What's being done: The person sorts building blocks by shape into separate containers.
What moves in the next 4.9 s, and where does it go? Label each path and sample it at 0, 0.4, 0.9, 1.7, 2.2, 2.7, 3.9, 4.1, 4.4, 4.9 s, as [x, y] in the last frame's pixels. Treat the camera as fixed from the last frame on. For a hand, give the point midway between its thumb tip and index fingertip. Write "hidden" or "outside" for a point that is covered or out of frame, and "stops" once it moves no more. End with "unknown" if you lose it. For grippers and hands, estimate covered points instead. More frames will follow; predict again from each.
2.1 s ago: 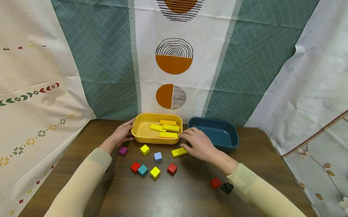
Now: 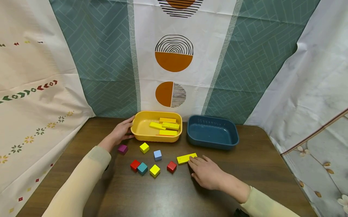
long yellow block: [187, 159] [187, 160] [188, 161] [188, 161] [188, 161] [188, 161] [187, 133] [184, 131] [182, 127] [177, 122]
right hand: [188, 170] [189, 167] [191, 160] [192, 163] [191, 164] [191, 164] [190, 137] [188, 135] [186, 131] [181, 125]

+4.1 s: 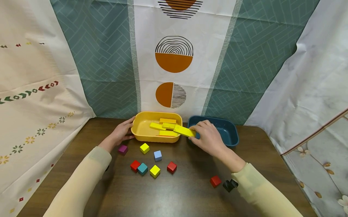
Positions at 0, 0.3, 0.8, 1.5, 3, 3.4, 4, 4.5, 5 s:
long yellow block: [184, 131] [182, 127] [177, 123] [169, 121] [162, 132] stops
right hand: [188, 135] [186, 131] [181, 125] [174, 124] [177, 122] [188, 120] [225, 111] [237, 120] [236, 128]

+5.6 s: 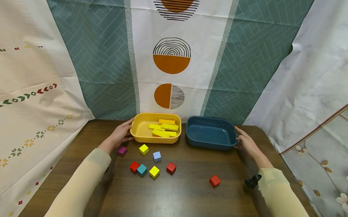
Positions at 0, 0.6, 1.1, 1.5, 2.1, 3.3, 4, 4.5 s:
left hand: [131, 122] [131, 122] [131, 122] [131, 121] [124, 119] [111, 128] [116, 142] [118, 150]

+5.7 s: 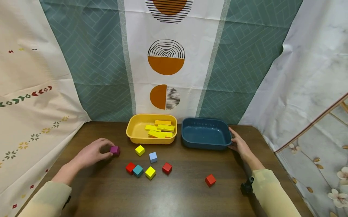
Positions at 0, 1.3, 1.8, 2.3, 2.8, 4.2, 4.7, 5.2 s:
purple cube: [115, 151] [169, 133] [182, 130] [189, 131] [196, 133] stops
left hand: [111, 151] [164, 134] [179, 131] [186, 132] [188, 129] [166, 128] [154, 133] [139, 143]

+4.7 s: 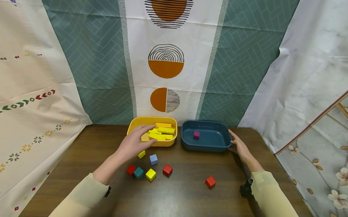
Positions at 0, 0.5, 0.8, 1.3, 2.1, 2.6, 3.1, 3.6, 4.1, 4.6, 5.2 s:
red cube: [131, 170] [131, 170] [131, 170] [131, 170] [131, 169] [131, 169] [129, 165] [134, 156] [150, 145] [167, 137] [183, 134]
left hand: [154, 134] [140, 144] [134, 152] [128, 167] [129, 170] [130, 170] [126, 167] [131, 158] [147, 147] [164, 139] [181, 135]

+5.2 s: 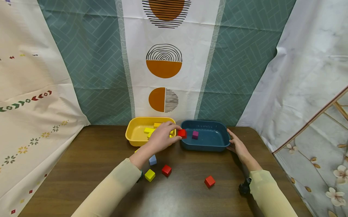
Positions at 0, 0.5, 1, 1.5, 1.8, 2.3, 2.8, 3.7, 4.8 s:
red cube: [182, 134] [189, 134] [193, 135] [193, 136] [190, 142] stops
left hand: [180, 135] [187, 135] [190, 136] [190, 136] [191, 134] [189, 130] [191, 133] [198, 156] [208, 177]

